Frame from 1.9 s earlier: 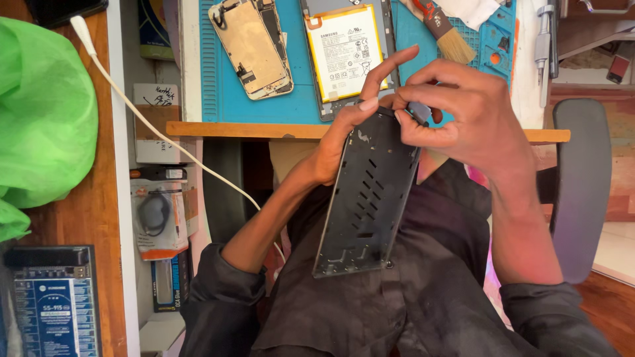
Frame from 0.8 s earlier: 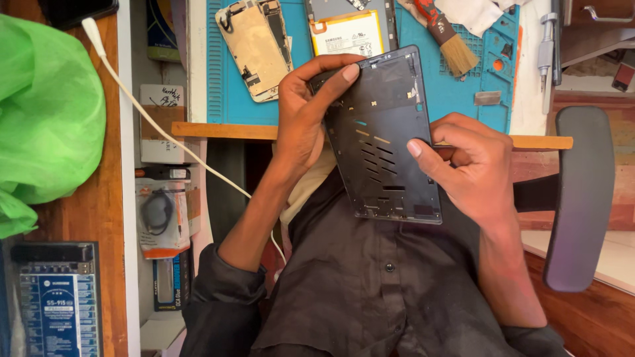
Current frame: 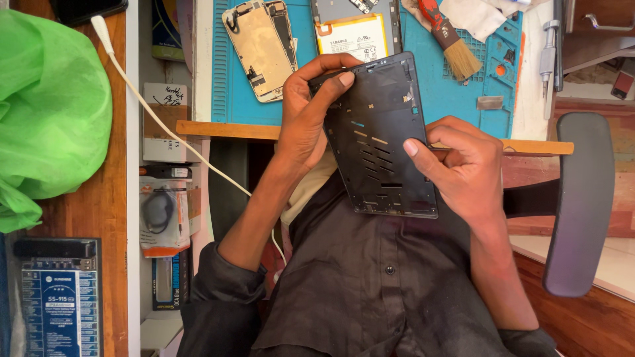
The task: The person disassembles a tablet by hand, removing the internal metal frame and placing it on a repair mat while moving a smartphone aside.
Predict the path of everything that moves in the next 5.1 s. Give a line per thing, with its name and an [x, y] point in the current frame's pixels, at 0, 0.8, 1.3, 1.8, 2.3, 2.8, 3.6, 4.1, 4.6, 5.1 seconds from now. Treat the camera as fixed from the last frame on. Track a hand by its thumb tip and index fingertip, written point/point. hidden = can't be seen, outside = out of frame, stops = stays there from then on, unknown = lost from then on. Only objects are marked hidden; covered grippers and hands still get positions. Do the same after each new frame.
small dark pry pick: hidden hidden hidden hidden hidden hidden [431, 88] [366, 61] stops
left hand: [350, 79]/[356, 66] [348, 78]/[348, 79] [348, 83]/[345, 80] [349, 80]/[347, 79] [355, 83]/[351, 81] [357, 81]/[353, 80] [359, 81]/[357, 72] [359, 77]/[355, 67] [362, 79]/[357, 71] [364, 79]/[359, 74]
right hand: [411, 144]/[423, 152] [411, 142]/[418, 148] [410, 142]/[419, 151] [408, 141]/[421, 153] [427, 121]/[424, 131] [414, 126]/[417, 131] [422, 97]/[440, 73] [370, 70]/[376, 55] stops

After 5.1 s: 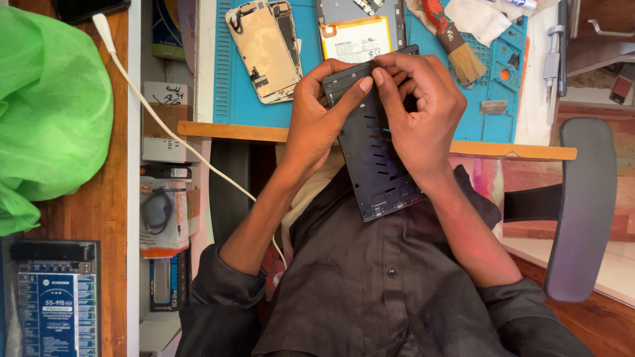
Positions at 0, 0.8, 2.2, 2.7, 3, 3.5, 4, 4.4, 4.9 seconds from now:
right hand: [376, 71]/[382, 57] [380, 73]/[383, 59] [380, 68]/[384, 56] [382, 66]/[382, 57] [383, 66]/[383, 58] [384, 64]/[383, 54] [386, 67]/[385, 59] stops

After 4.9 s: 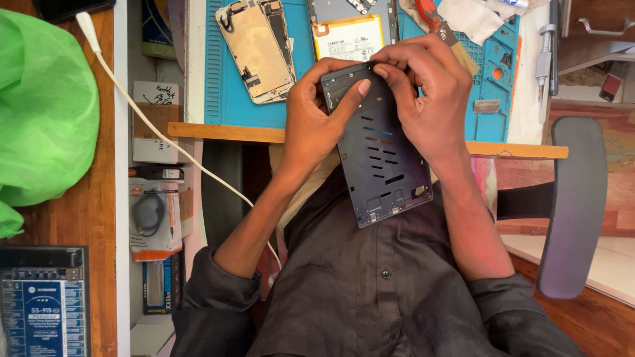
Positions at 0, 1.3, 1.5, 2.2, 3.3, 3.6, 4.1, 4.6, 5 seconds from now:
small dark pry pick: hidden [413, 50] [391, 64] [374, 69] hidden hidden hidden hidden hidden
right hand: [382, 65]/[382, 56] [411, 58]/[418, 45] [396, 69]/[404, 56] [380, 73]/[387, 62] stops

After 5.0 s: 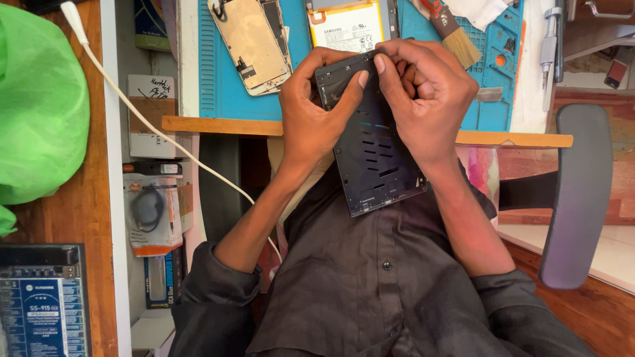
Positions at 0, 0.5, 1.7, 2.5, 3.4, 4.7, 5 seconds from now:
black slotted tablet frame: [373, 132] [374, 133] [375, 123] [371, 109] [387, 106] stops
left hand: [365, 76]/[356, 63] [365, 78]/[356, 64] [342, 55]/[350, 73] [309, 42]/[326, 57] [279, 88]/[358, 44] [289, 78]/[356, 70] [286, 75]/[355, 68]
right hand: [383, 59]/[387, 46] [374, 67]/[379, 52] [488, 40]/[470, 49] [426, 81]/[432, 74] [359, 87]/[368, 76] [328, 124]/[325, 107] [341, 100]/[344, 83]

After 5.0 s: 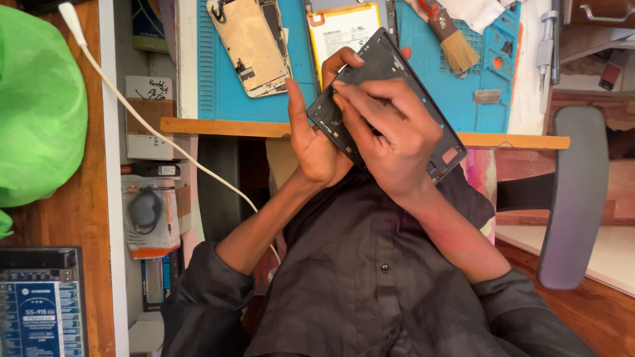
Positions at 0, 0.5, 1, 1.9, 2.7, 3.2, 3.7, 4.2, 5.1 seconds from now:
left hand: [285, 75]/[354, 69] [281, 78]/[345, 71] [280, 81]/[370, 50] [282, 75]/[362, 58] [280, 76]/[368, 56] [279, 79]/[368, 56] [283, 78]/[372, 57] stops
right hand: [340, 101]/[343, 84] [321, 123]/[316, 109] [340, 106]/[341, 87] [323, 124]/[316, 111] [333, 107]/[337, 90] [345, 102]/[350, 84] [345, 102]/[352, 83] [332, 113]/[337, 95] [330, 116]/[336, 97]

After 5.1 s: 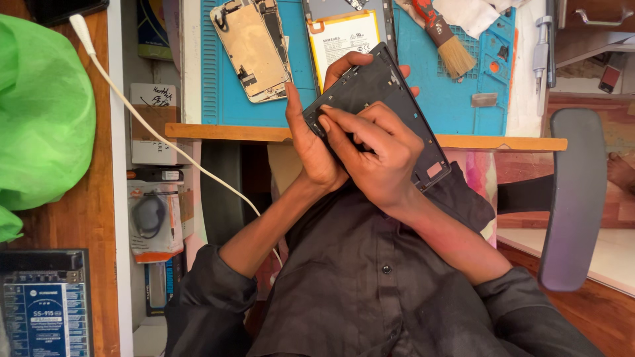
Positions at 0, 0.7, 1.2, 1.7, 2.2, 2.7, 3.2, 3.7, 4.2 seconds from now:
black slotted tablet frame: [378, 119] [379, 120] [379, 120] [379, 119] [379, 120] [378, 126] [367, 132] [369, 132] [372, 153]
small dark pry pick: hidden hidden hidden hidden hidden hidden [406, 131] [426, 103] [349, 65]
left hand: [283, 84]/[367, 66] [283, 84]/[365, 67] [284, 85]/[367, 66] [287, 84]/[369, 67] [290, 83]/[362, 73] [284, 79]/[358, 69] [263, 62]/[351, 34] [289, 67]/[376, 47] [322, 68]/[391, 70]
right hand: [325, 122]/[331, 104] [330, 118]/[335, 100] [325, 123]/[332, 104] [326, 122]/[334, 108] [322, 131]/[322, 113] [326, 126]/[326, 110] [416, 128]/[417, 121] [425, 107]/[430, 100] [358, 73]/[360, 54]

